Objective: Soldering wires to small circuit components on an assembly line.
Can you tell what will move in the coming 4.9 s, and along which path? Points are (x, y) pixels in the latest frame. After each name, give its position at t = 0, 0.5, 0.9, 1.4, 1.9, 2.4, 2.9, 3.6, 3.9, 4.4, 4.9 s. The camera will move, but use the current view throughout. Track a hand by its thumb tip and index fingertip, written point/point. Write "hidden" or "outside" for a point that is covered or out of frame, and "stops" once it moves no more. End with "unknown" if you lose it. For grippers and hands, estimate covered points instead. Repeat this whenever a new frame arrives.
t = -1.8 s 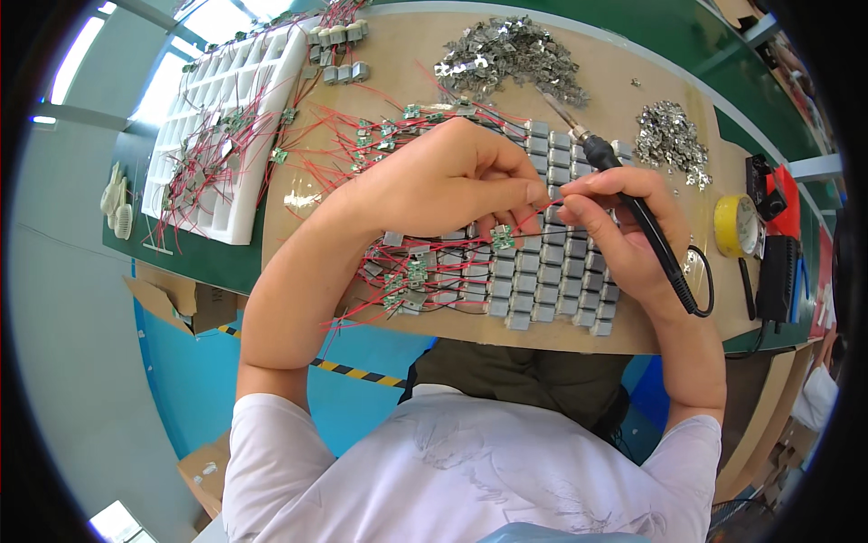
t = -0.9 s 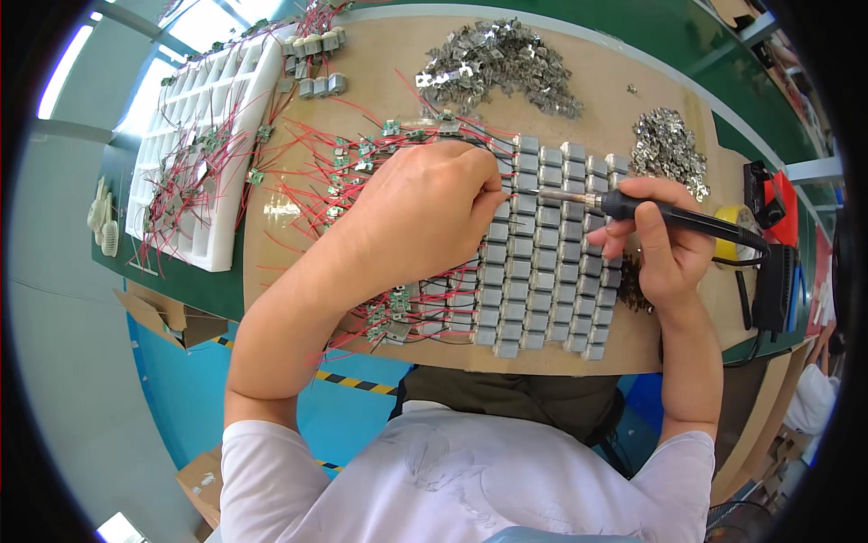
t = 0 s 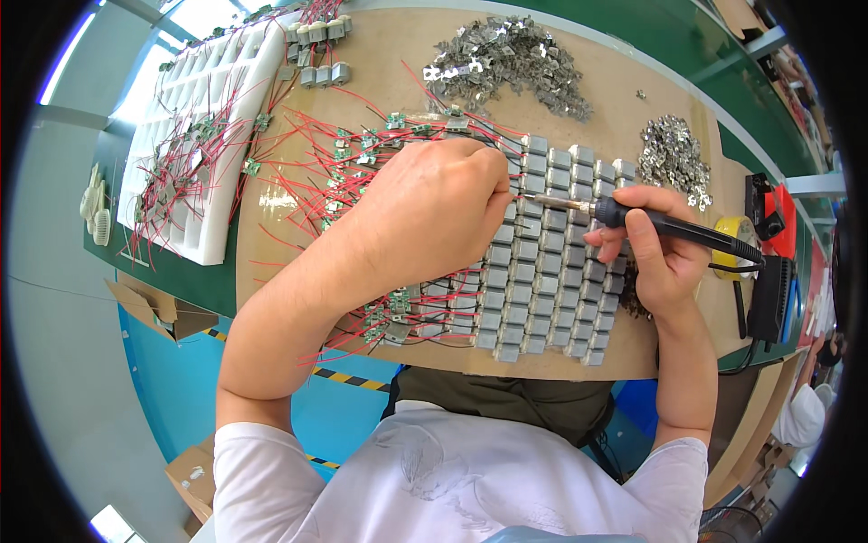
black soldering iron: (632, 217) (631, 218) (630, 218) (636, 219) (630, 220) (635, 221) (645, 223) stops
left hand: (496, 198)/(489, 190) (495, 196)/(489, 191) (496, 197)/(490, 192) (495, 197)/(489, 192) (496, 196)/(490, 192) (497, 197)/(491, 192) (498, 199)/(488, 193) (498, 195)/(489, 189) (497, 197)/(487, 189) (499, 226)/(491, 195) (492, 221)/(484, 207)
right hand: (628, 217)/(621, 193) (628, 219)/(621, 194) (627, 219)/(620, 195) (633, 220)/(626, 197) (629, 221)/(622, 198) (636, 221)/(631, 198) (633, 223)/(633, 203) (643, 214)/(640, 196) (642, 213)/(637, 193) (617, 219)/(620, 196) (637, 216)/(638, 195)

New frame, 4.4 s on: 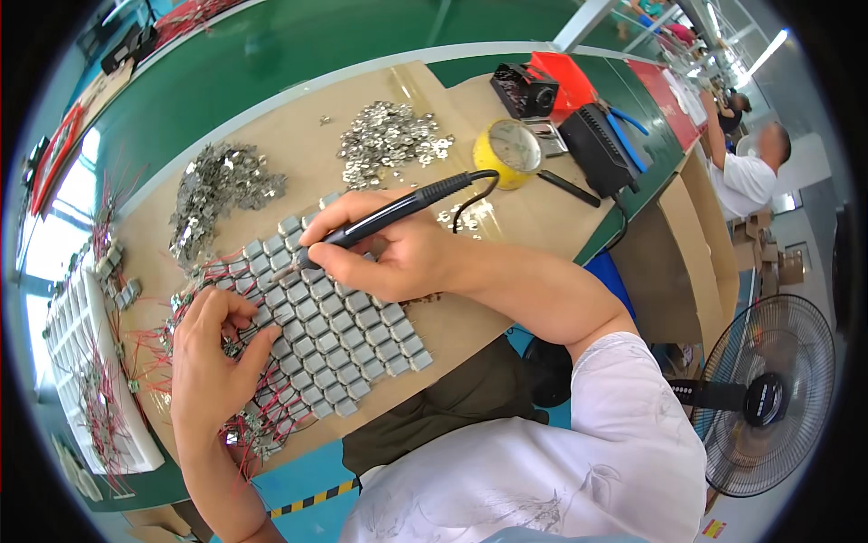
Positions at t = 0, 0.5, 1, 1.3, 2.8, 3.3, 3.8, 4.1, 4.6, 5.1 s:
black soldering iron: (355, 232) (349, 235) (348, 236) (348, 237) (340, 259) (341, 259) (343, 258) (343, 254) (345, 240) (348, 215)
left hand: (265, 330)/(242, 316) (264, 327)/(251, 322) (256, 315)/(251, 304) (251, 307)/(245, 300) unknown
right hand: (324, 260)/(311, 243) (339, 242)/(325, 228) (347, 234)/(330, 224) (346, 234)/(330, 224) (339, 257)/(323, 246) unknown

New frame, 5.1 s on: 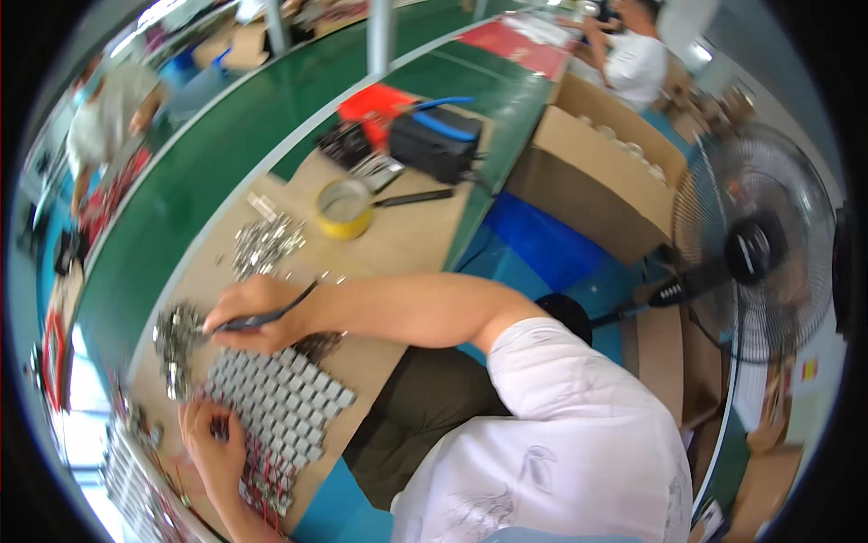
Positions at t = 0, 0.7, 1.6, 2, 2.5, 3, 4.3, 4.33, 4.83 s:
black soldering iron: (241, 323) (233, 307) (236, 308) (232, 310) (229, 313) (228, 329) (234, 321) (235, 319) (241, 305)
small green circuit board with wires: hidden hidden hidden (171, 532) (157, 528) (229, 431) (213, 440) (213, 439) (161, 474)
left hand: (230, 421)/(223, 423) (151, 426)/(146, 425) (175, 528)/(170, 528) (165, 530)/(166, 536) (142, 523)/(136, 516) (215, 431)/(215, 421) (197, 445)/(194, 425) (197, 445)/(195, 425) (153, 483)/(148, 469)
right hand: (225, 346)/(215, 334) (224, 313)/(214, 308) (235, 317)/(216, 319) (236, 323)/(218, 324) (233, 325)/(218, 323) (234, 341)/(221, 342) (242, 333)/(227, 335) (243, 331)/(228, 334) (246, 318)/(232, 319)

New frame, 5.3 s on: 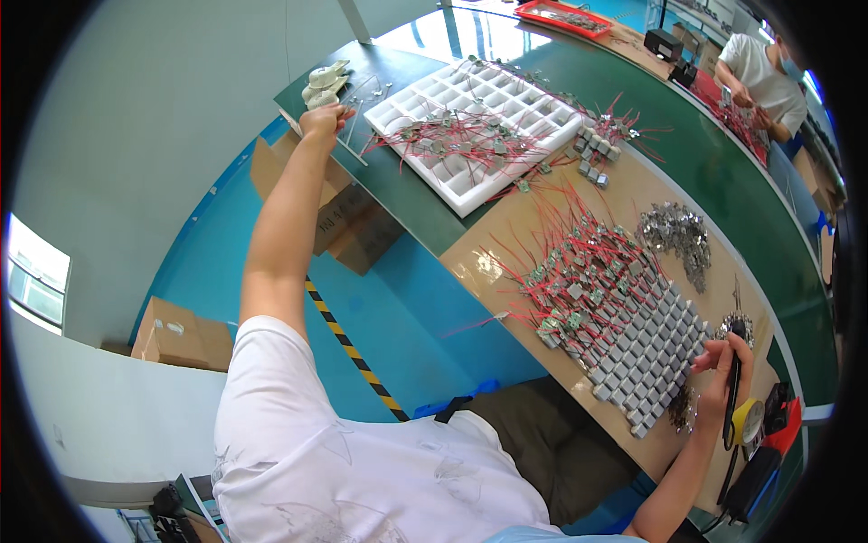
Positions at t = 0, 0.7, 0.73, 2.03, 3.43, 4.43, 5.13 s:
black soldering iron: (736, 346) (752, 341) (752, 344) (756, 463) (696, 484) (686, 468) (681, 452)
small green circuit board with wires: hidden hidden hidden hidden (656, 444) (675, 432) (678, 417)
left hand: (347, 107)/(344, 104) (340, 113)/(334, 115) (339, 115)/(335, 114) (663, 462)/(661, 463) (649, 454)/(691, 432) (677, 419)/(704, 415) (550, 428)/(562, 432)
right hand: (728, 350)/(730, 334) (744, 344)/(749, 325) (745, 344)/(750, 326) (751, 456)/(759, 446) (681, 476)/(695, 474) (670, 454)/(684, 458) (672, 437)/(687, 439)

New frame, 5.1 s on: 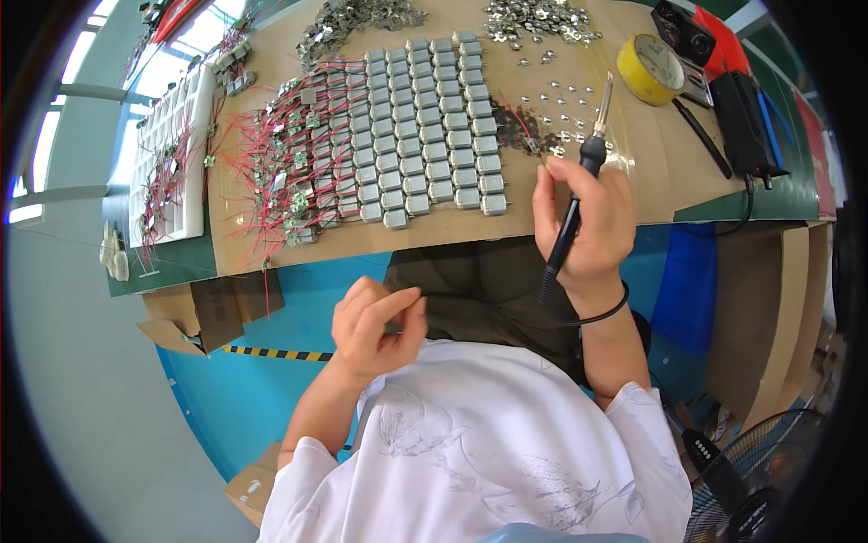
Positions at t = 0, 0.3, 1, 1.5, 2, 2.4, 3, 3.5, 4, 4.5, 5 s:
black soldering iron: (586, 176) (578, 185) (650, 188) (649, 178) (553, 219) (440, 273) (690, 215) (642, 214) (608, 232) (607, 206) (576, 162)
thin silver solder wire: hidden (196, 268) hidden hidden hidden (321, 332) (448, 291) (496, 314) (553, 262) (548, 234) hidden
left hand: (412, 296)/(412, 294) (331, 281)/(329, 281) (321, 243)/(311, 234) (333, 274)/(336, 275) (376, 382)/(391, 379) (182, 383)/(181, 327) (226, 336)/(239, 315) (479, 327)/(470, 279) (529, 289)/(533, 263) (538, 240)/(536, 230) (486, 151)/(484, 149)
right hand: (556, 171)/(564, 158) (542, 189)/(553, 172) (616, 181)/(629, 172) (612, 167)/(628, 156) (494, 263)/(512, 238) (413, 330)/(415, 316) (654, 232)/(675, 226) (603, 228)/(619, 220) (566, 258)/(586, 246) (564, 232)/(580, 218) (548, 173)/(553, 154)

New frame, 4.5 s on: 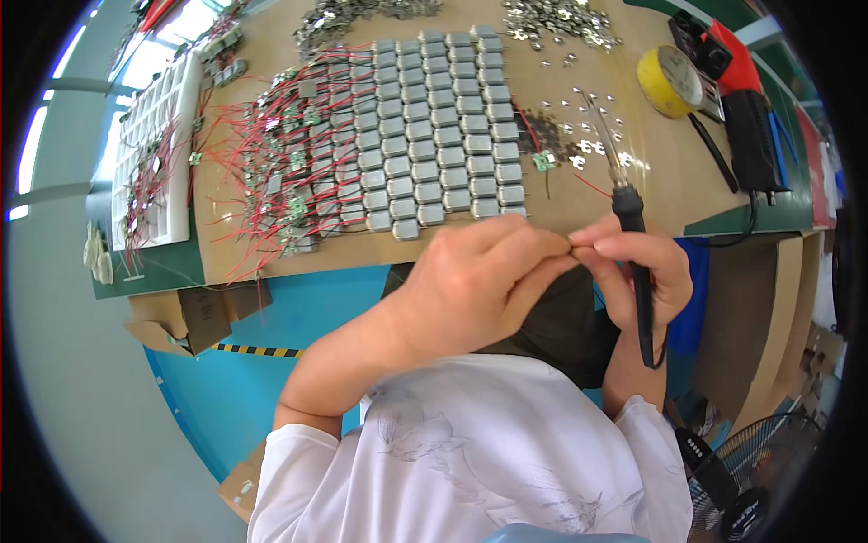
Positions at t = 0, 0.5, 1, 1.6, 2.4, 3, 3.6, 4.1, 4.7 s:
black soldering iron: (632, 227) (599, 176) (618, 175) (666, 214) (654, 214) (652, 216) (690, 172) (673, 200) (679, 212)
small green circuit board with wires: (544, 160) (555, 160) (567, 165) (566, 170) (569, 178) (569, 179) (562, 168) stops
thin silver solder wire: (571, 252) hidden hidden hidden hidden hidden hidden (463, 280) hidden
left hand: (560, 258)/(562, 250) (510, 161)/(509, 159) (542, 171)/(542, 165) (547, 168)/(549, 165) (549, 171)/(562, 162) (546, 175)/(555, 169) (545, 184)/(550, 178) (583, 296)/(595, 283) (619, 230)/(629, 214)
right hand: (585, 249)/(605, 238) (567, 184)/(578, 167) (589, 188)/(596, 166) (688, 205)/(663, 191) (665, 202)/(650, 194) (665, 203)/(650, 195) (666, 169)/(673, 155) (654, 201)/(659, 190) (661, 213)/(667, 202)

